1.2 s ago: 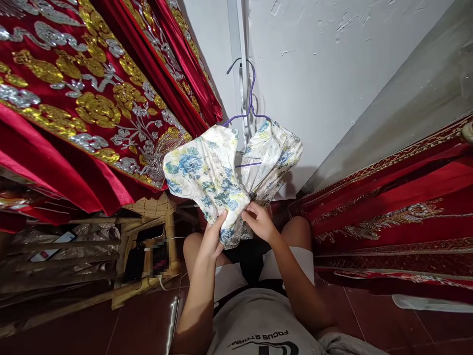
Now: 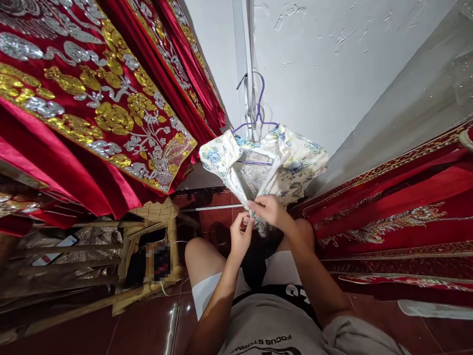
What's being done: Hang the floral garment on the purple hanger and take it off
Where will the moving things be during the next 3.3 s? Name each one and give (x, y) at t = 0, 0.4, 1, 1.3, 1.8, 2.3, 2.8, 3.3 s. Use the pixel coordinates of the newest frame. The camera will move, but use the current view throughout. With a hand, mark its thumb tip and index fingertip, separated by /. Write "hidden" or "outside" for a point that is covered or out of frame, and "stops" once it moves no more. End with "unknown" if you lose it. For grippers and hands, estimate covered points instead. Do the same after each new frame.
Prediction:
white and blue floral garment: (262, 173) (246, 174) (256, 171) (260, 180) (256, 178) (263, 206) (250, 213) (241, 198)
left hand: (253, 219)/(252, 219) (256, 217)/(256, 219) (257, 190)/(259, 185) (257, 147)/(255, 151) (196, 178)/(198, 187) (263, 202)/(266, 205) (232, 224)/(229, 228) (207, 189)/(204, 193)
right hand: (247, 201)/(257, 214) (255, 211)/(262, 225) (257, 143)/(256, 158) (260, 152)/(258, 167) (257, 197)/(258, 210) unknown

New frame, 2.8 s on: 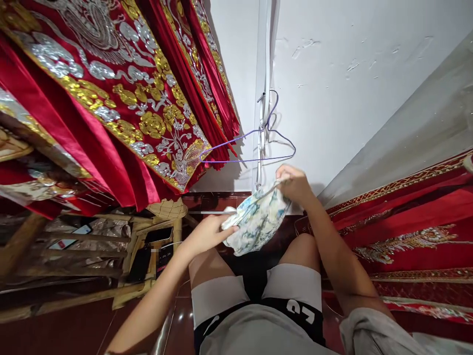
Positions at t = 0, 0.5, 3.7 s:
white and blue floral garment: (256, 218) (249, 204) (237, 188)
left hand: (238, 227)/(235, 231) (217, 192)/(215, 195) unknown
right hand: (278, 185)/(276, 179) (290, 176)/(287, 176) (257, 219)/(260, 231)

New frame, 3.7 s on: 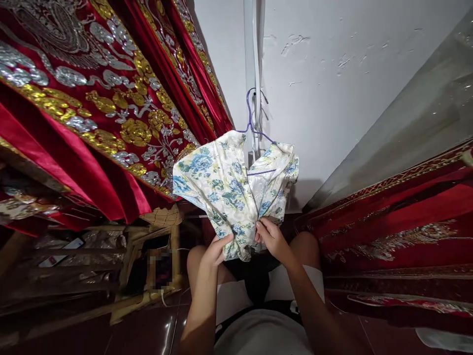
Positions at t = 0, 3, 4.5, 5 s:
white and blue floral garment: (233, 192) (257, 222) (255, 195) (267, 191)
purple wire hanger: (249, 145) (249, 145) (259, 141) (256, 140)
right hand: (255, 224)/(259, 235) (246, 201)/(243, 208) (291, 171)/(290, 149) (305, 157)/(307, 157)

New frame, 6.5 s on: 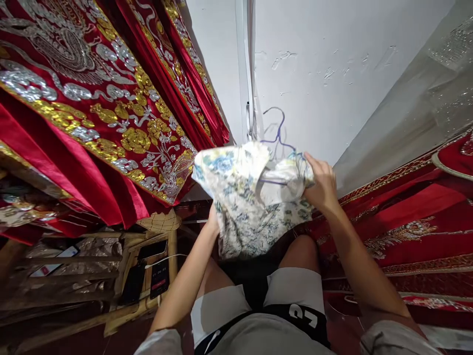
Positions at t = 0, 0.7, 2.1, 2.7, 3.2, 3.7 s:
white and blue floral garment: (248, 197) (245, 197) (261, 194) (254, 197) (256, 232) (248, 217)
purple wire hanger: (273, 155) (258, 152) stops
left hand: (218, 189)/(233, 188) (247, 227)/(240, 217) (263, 169)/(263, 169) (210, 195)/(212, 201) (260, 205)/(262, 194) (225, 221)/(218, 231)
right hand: (297, 184)/(302, 153) (263, 221)/(264, 227) (264, 172)/(263, 183) (258, 217)/(259, 228) (260, 206)/(244, 210) (265, 175)/(257, 172)

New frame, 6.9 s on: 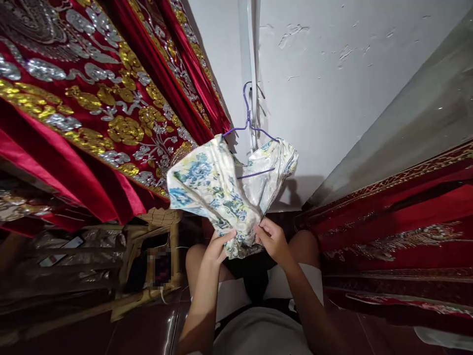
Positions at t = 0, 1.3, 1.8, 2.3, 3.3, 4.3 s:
white and blue floral garment: (229, 192) (256, 189) (249, 182) (269, 220) (264, 200) (249, 195)
left hand: (234, 229)/(230, 220) (254, 161)/(257, 157) (194, 184)/(198, 186) (273, 206)/(277, 210) (248, 208)/(244, 212) (199, 179)/(202, 185)
right hand: (255, 226)/(258, 235) (256, 155)/(256, 162) (252, 214)/(254, 219) (278, 189)/(259, 201) (266, 166)/(256, 158) (277, 166)/(276, 167)

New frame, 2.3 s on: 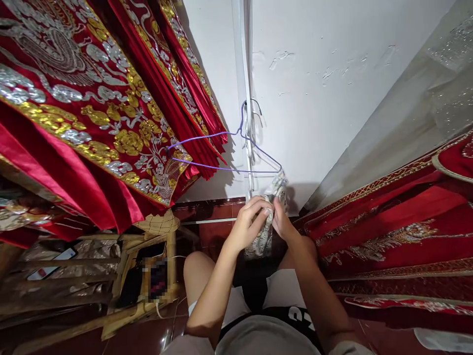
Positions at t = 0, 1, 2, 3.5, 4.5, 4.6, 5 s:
white and blue floral garment: (265, 225) (259, 206) (245, 201) (259, 200) (236, 210) (246, 199) (231, 197)
purple wire hanger: (236, 148) (236, 148) (236, 148) (241, 151) (259, 170) (270, 149) (246, 158)
left hand: (267, 210)/(271, 214) (245, 214)/(240, 218) (197, 187)/(200, 192) (210, 160)/(206, 161) (221, 200)/(232, 196) (216, 213)/(228, 210) (235, 227)/(229, 216)
right hand: (272, 194)/(255, 207) (260, 173)/(250, 166) (271, 173)/(270, 174) (322, 146)/(290, 154) (288, 196)/(294, 171) (291, 184)/(303, 160) (271, 198)/(275, 172)

